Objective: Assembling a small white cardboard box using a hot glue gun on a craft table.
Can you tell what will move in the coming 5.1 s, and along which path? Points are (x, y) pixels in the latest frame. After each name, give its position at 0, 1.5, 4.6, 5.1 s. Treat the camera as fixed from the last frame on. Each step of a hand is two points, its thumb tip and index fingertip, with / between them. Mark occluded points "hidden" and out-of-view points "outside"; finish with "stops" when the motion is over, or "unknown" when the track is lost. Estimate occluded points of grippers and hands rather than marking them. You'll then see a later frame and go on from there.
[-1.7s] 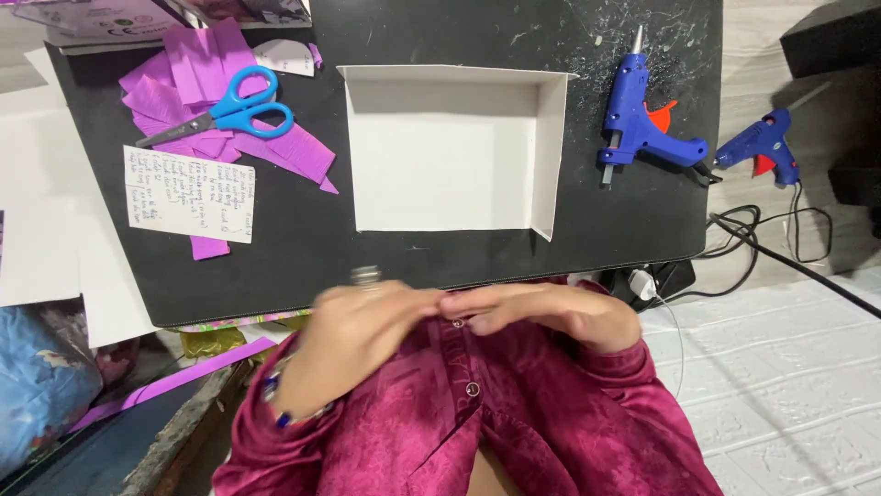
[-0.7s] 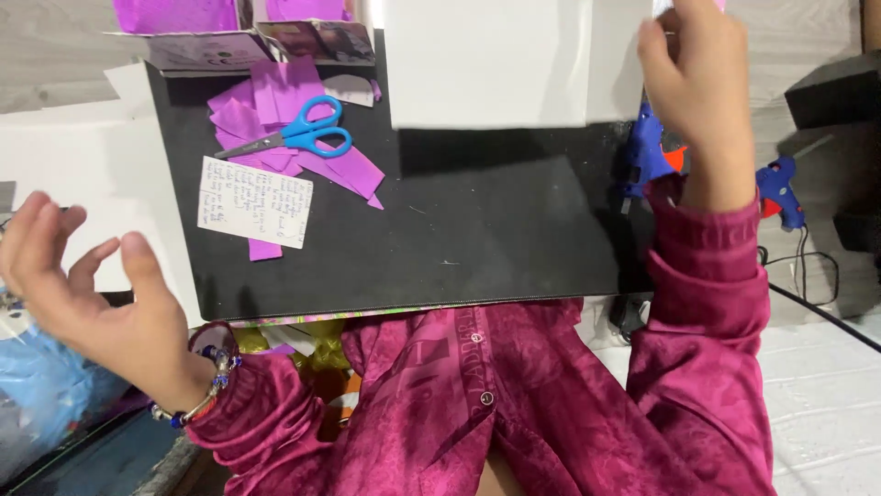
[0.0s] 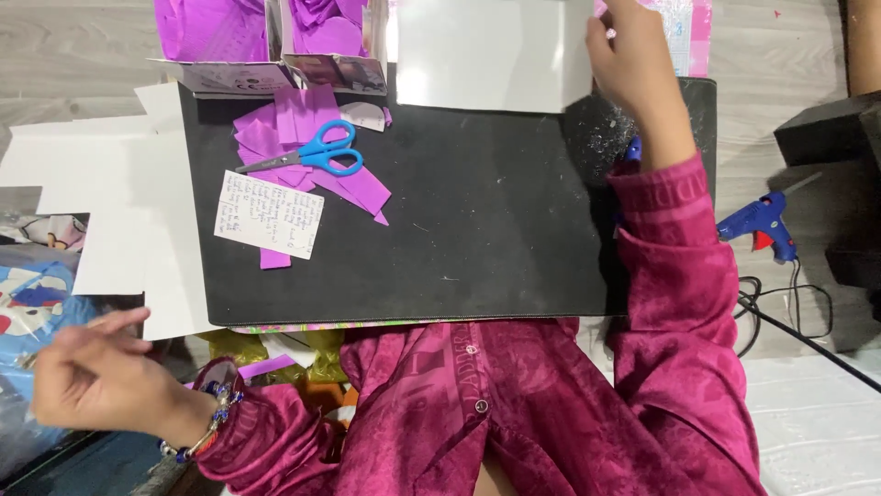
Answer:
partly assembled white cardboard box: (493, 48) (492, 191) (534, 93) (469, 62)
left hand: (66, 328)/(108, 322) (373, 282)/(335, 250) unknown
right hand: (598, 24)/(589, 18) (571, 217)/(594, 168) (659, 63)/(656, 23) (635, 31)/(644, 15)

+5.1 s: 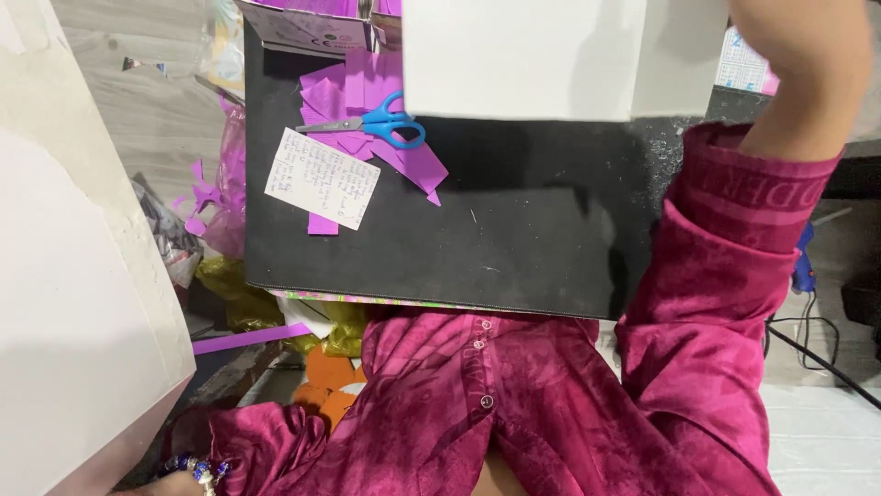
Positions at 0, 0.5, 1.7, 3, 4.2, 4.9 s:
partly assembled white cardboard box: (557, 41) (585, 182) (586, 179) (581, 178) (569, 182) (575, 220)
large white cardboard sheet with cut-outs: hidden (128, 185) (211, 150) stops
right hand: (734, 31)/(748, 15) (681, 173)/(690, 129) (672, 200)/(716, 170) (677, 190)/(720, 161) (656, 211)/(645, 206) (662, 223)/(657, 207)

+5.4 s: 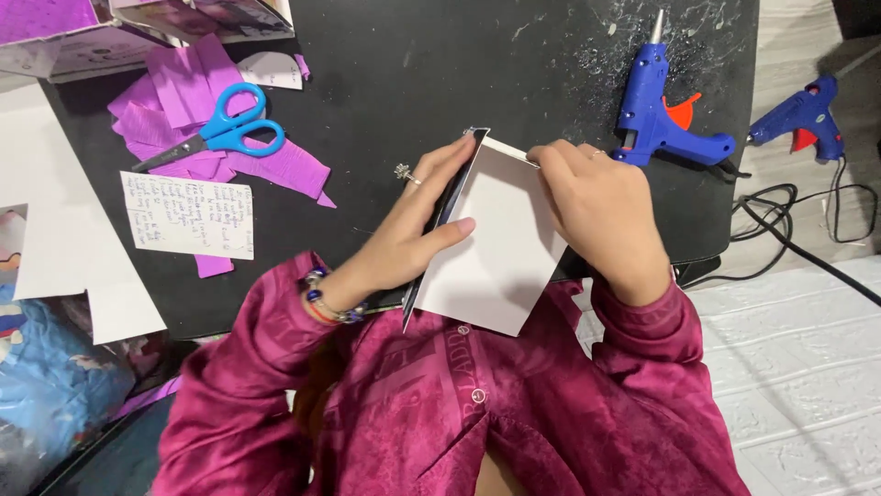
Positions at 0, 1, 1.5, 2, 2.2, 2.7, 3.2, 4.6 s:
left hand: (471, 224)/(474, 145) (476, 205)/(477, 135) (479, 208)/(477, 135) (480, 210)/(477, 135) (482, 208)/(479, 132) (485, 210)/(478, 133) (481, 181)/(482, 137) (484, 164)/(485, 133)
right hand: (541, 165)/(538, 165) (503, 147)/(504, 153) (503, 146)/(501, 151) (504, 142)/(499, 149) (506, 142)/(500, 149) (504, 142)/(499, 146) (507, 142)/(502, 149) (504, 177)/(525, 137)

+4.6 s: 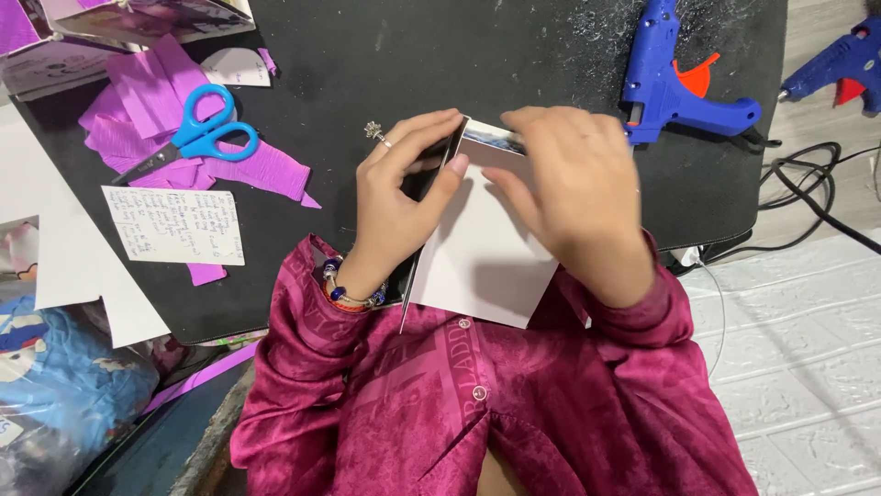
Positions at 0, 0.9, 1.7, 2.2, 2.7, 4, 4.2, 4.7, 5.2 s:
partly assembled white cardboard box: (486, 234) (499, 229) (483, 213) (488, 211) (488, 211) (487, 220) (500, 236) (509, 236) (510, 239)
blue hot glue gun with orange trigger: (662, 83) (825, 78) (784, 167) (763, 214) hidden (840, 147) (848, 254) (583, 241) (529, 214)
left hand: (463, 158)/(462, 122) (444, 175)/(456, 146) (436, 173)/(425, 108) (427, 178)/(422, 106) (424, 234)/(408, 158) (412, 245)/(410, 164) (407, 243)/(406, 146) (430, 242)/(434, 139) (435, 241)/(431, 138)
right hand: (487, 170)/(510, 122) (784, 91)/(834, 57) unknown

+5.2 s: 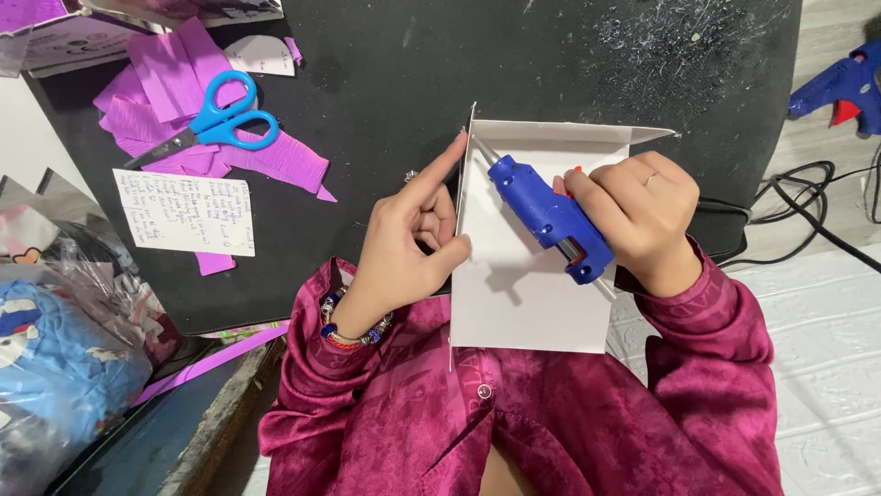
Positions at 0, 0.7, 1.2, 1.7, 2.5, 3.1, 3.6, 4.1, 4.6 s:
partly assembled white cardboard box: (534, 241) (531, 241) (530, 240) (530, 240) (530, 240) (531, 239) (529, 240) (491, 273) (445, 312)
blue hot glue gun with orange trigger: (551, 218) (545, 207) (544, 205) (541, 204) (534, 202) (529, 200) (586, 230) (833, 154) (675, 209)
left hand: (457, 241)/(462, 138) (456, 242)/(460, 140) (456, 242)/(460, 140) (452, 241)/(460, 138) (454, 242)/(462, 139) (456, 242)/(464, 140) (446, 240)/(456, 138) (410, 215)/(453, 143) (408, 235)/(469, 198)
right hand: (559, 173)/(573, 176) (553, 167)/(571, 172) (558, 162)/(583, 187) (560, 159)/(591, 200) (547, 174)/(590, 205) (548, 156)/(578, 196) (598, 186)/(593, 200) (772, 155)/(792, 120) (640, 200)/(645, 197)

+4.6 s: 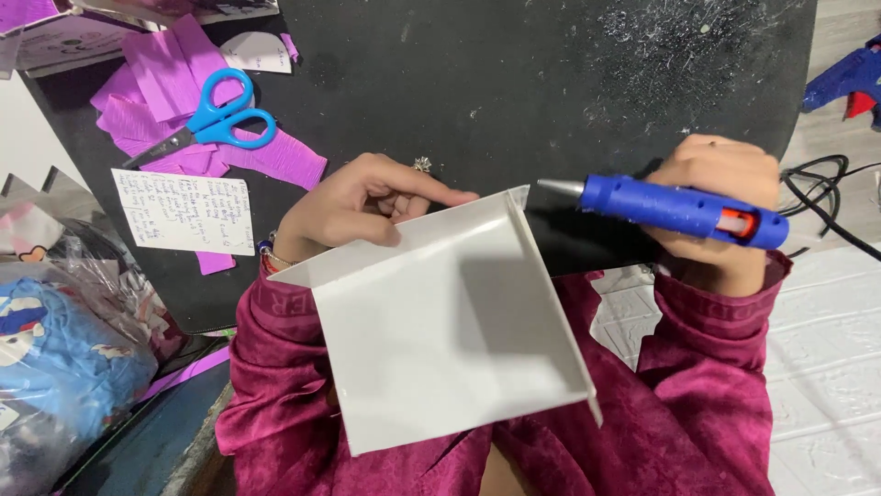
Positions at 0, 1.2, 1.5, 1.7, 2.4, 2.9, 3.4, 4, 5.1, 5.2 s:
partly assembled white cardboard box: (440, 317) (433, 325) (433, 326) (429, 329) (431, 327) (432, 325) (444, 318) (447, 287) (460, 229) (461, 228)
blue hot glue gun with orange trigger: (677, 211) (625, 254) (623, 260) (623, 266) (624, 272) (624, 274) (612, 267) (701, 212) (723, 108) (723, 108)
left hand: (403, 238)/(465, 200) (401, 243)/(461, 206) (396, 241)/(455, 207) (394, 242)/(451, 207) (392, 241)/(451, 207) (389, 240)/(447, 209) (399, 241)/(457, 209) (401, 224)/(455, 173) (420, 212)/(470, 109) (426, 212)/(480, 113)
right hand: (642, 201)/(647, 198) (603, 203)/(623, 229) (603, 212)/(626, 233) (606, 219)/(629, 237) (613, 222)/(643, 245) (618, 222)/(656, 249) (620, 218)/(654, 245) (702, 223)/(686, 174) (538, 161)/(540, 143) (539, 155)/(535, 145)

